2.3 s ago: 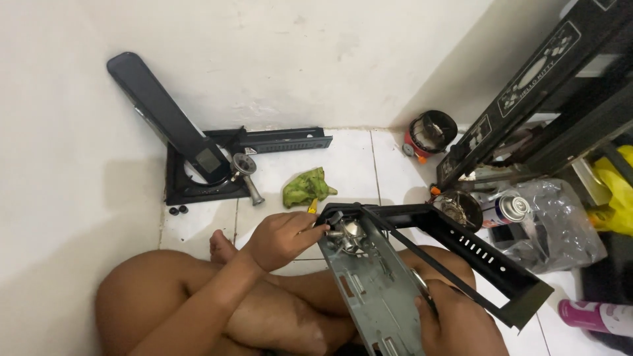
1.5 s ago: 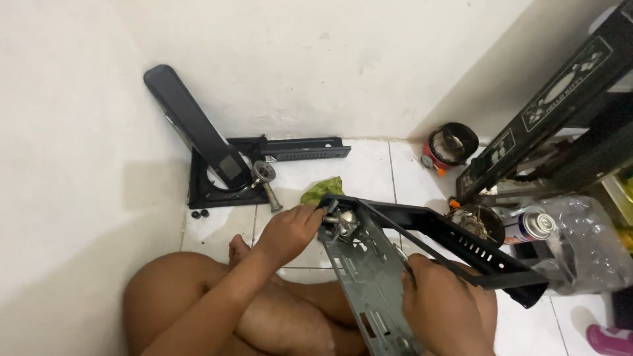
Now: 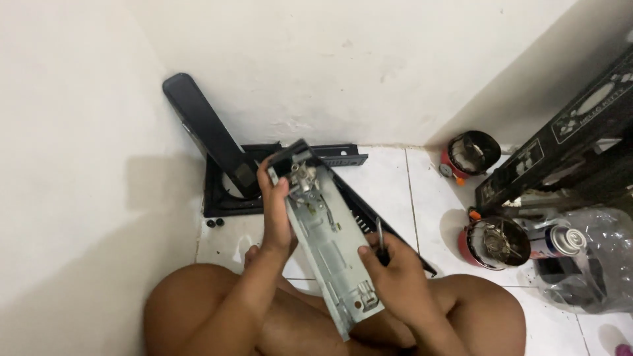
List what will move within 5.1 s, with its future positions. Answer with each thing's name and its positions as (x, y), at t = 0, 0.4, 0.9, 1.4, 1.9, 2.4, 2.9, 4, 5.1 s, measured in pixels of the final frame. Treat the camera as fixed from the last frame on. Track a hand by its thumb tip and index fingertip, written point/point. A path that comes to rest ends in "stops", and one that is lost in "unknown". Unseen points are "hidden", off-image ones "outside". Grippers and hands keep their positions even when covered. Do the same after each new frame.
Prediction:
portable gas stove body, black frame with metal tray: (334, 237) (332, 244) (337, 231) (333, 231) (325, 230) (322, 226) (317, 226) (316, 226) (315, 232)
black-handled screwdriver: (381, 247) (402, 278) (385, 245) (389, 257) (329, 212) (321, 190) (316, 189) (314, 192) (318, 194)
left hand: (284, 185)/(282, 155) (289, 196)/(285, 164) (291, 170)/(292, 141) (300, 173)/(298, 140) (305, 180)/(301, 147) (295, 159)/(311, 147) (291, 159)/(307, 147) stops
right hand: (363, 251)/(360, 248) (362, 321)/(375, 280) (384, 246)/(370, 241) (366, 252)/(378, 233) (327, 229)/(325, 200) (325, 211)/(334, 196) (318, 209)/(321, 202) (319, 211)/(317, 207) (317, 218)/(332, 199)

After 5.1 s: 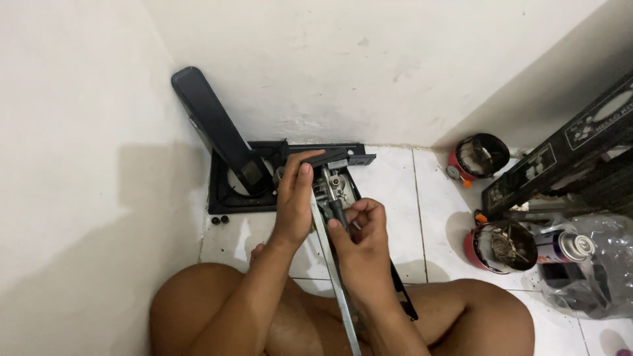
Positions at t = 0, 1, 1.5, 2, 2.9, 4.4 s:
portable gas stove body, black frame with metal tray: (332, 242) (347, 248) (345, 251) (338, 251) (449, 267) (474, 196)
black-handled screwdriver: (335, 203) (406, 243) (427, 286) (402, 281) (509, 280) (488, 261)
left hand: (307, 168)/(324, 154) (304, 173)/(318, 156) (318, 207)/(301, 151) (302, 216)/(302, 172) (400, 268)/(401, 203) (362, 229)/(401, 205)
right hand: (333, 227)/(349, 208) (412, 262)/(432, 238) (407, 300)/(405, 290) (382, 299)/(390, 301) (482, 310)/(495, 305) (503, 251)/(495, 226)

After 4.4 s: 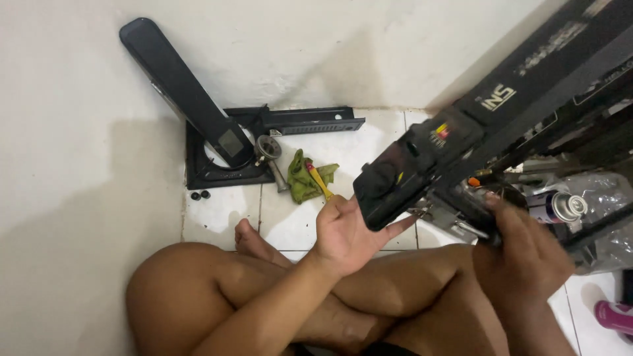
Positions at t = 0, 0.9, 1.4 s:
portable gas stove body, black frame with metal tray: (475, 163) (470, 111) (480, 129)
black-handled screwdriver: (487, 234) (460, 191) hidden
left hand: (349, 204)/(392, 175) (301, 154)/(358, 151) (190, 121)/(197, 107)
right hand: (502, 223)/(495, 197) (471, 148)/(472, 159) (498, 166)/(493, 167)

